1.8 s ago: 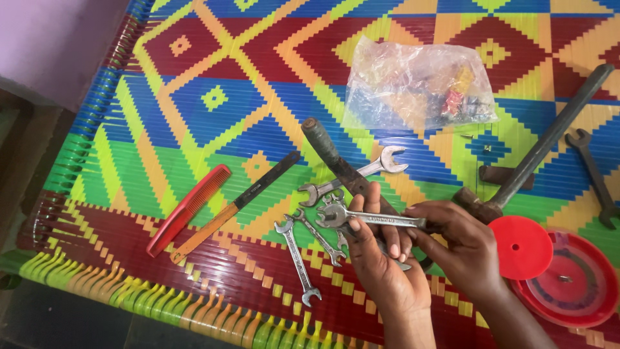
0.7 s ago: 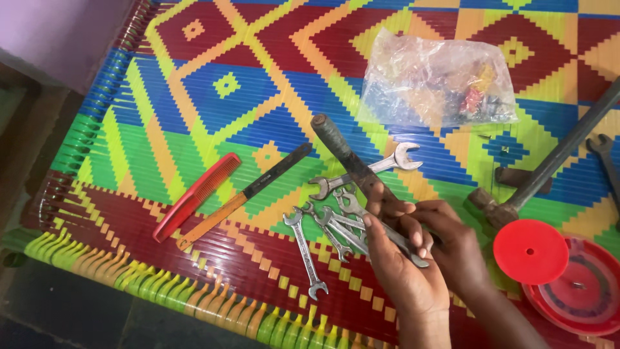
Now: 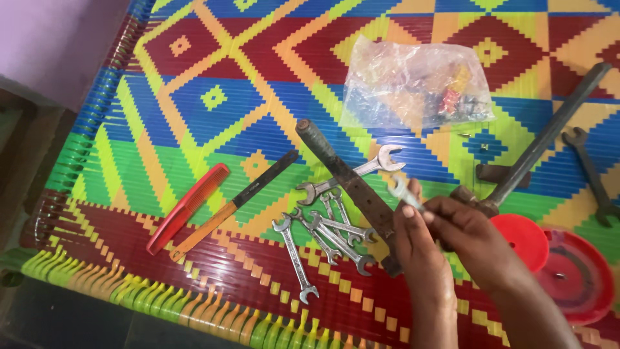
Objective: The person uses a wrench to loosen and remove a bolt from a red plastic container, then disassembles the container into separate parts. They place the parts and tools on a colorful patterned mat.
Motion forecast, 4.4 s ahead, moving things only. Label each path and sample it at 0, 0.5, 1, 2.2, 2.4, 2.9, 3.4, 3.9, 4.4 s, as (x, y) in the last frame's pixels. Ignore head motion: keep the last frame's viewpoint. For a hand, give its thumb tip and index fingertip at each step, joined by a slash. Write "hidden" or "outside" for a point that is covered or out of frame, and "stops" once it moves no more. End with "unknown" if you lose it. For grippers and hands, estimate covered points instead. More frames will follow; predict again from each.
small silver open-end wrench: (418, 207) (549, 213) outside outside outside outside outside outside outside
small red plastic disc lid: (518, 244) (518, 244) (518, 244) (563, 232) (603, 255) outside (604, 272) (578, 283) (567, 282)
left hand: (405, 209)/(414, 185) (429, 214)/(448, 197) (477, 217)/(462, 199) (528, 228)/(510, 200) (541, 246)/(543, 211) (577, 235)/(582, 229) (581, 252)/(563, 237) (556, 259)/(555, 235) (551, 267)/(546, 237)
right hand: (431, 216)/(418, 215) (567, 231)/(544, 223) outside outside outside outside outside outside outside

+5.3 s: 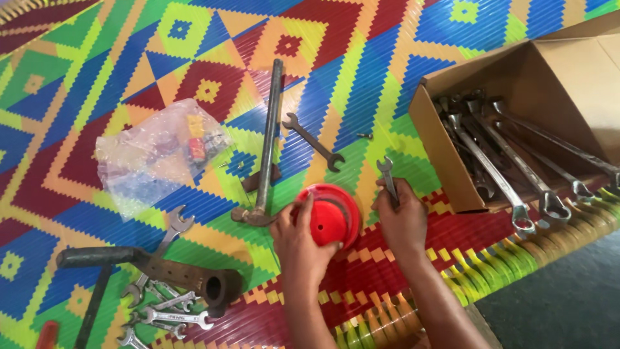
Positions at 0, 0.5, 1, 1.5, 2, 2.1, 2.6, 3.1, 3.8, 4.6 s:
small silver open-end wrench: (390, 186) (388, 190) (382, 203) (373, 205) (367, 205) (368, 203) (363, 207) (373, 200) (357, 207) (352, 209)
small red plastic disc lid: (324, 226) (325, 219) (327, 220) (325, 220) (328, 220) (327, 219) (326, 220) (332, 215) stops
left hand: (340, 247)/(308, 192) (338, 241)/(312, 192) (325, 223)/(312, 189) (309, 224)/(291, 207) (315, 227)/(302, 218) (316, 226)/(303, 216) (316, 225)/(303, 215) (316, 225)/(305, 209) (316, 226)/(307, 208) (317, 223)/(308, 203)
right hand: (383, 191)/(379, 184) (379, 194)/(373, 189) (399, 185)/(366, 188) (371, 197)/(359, 192) (355, 214)/(358, 208) (355, 213)/(357, 208) (349, 216)/(356, 213) (356, 209)/(361, 208) (352, 213)/(356, 200) (348, 212)/(349, 200)

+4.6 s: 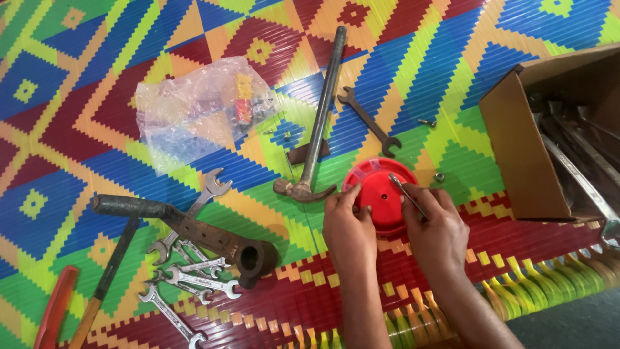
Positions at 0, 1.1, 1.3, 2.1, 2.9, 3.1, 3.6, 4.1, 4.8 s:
small silver open-end wrench: (409, 197) (402, 201) (392, 203) (448, 180) (389, 196) (431, 183) (421, 182) (404, 184) (402, 185)
small metal nut: (439, 177) (439, 177) (439, 177) hidden (382, 199) (386, 192) stops
left hand: (365, 207)/(357, 185) (371, 211)/(373, 200) (372, 215)/(371, 202) (346, 196)/(336, 182) (345, 195)/(335, 182) (349, 197)/(341, 183) (378, 200)/(370, 183) (381, 199)/(377, 188) (384, 200)/(379, 189)
right hand: (405, 199)/(406, 187) (406, 211)/(405, 194) (396, 216)/(392, 196) (437, 184)/(447, 173) (384, 200)/(389, 187) (422, 188)/(426, 179) (415, 186)/(416, 182) (398, 192)/(405, 187) (396, 193)/(406, 192)

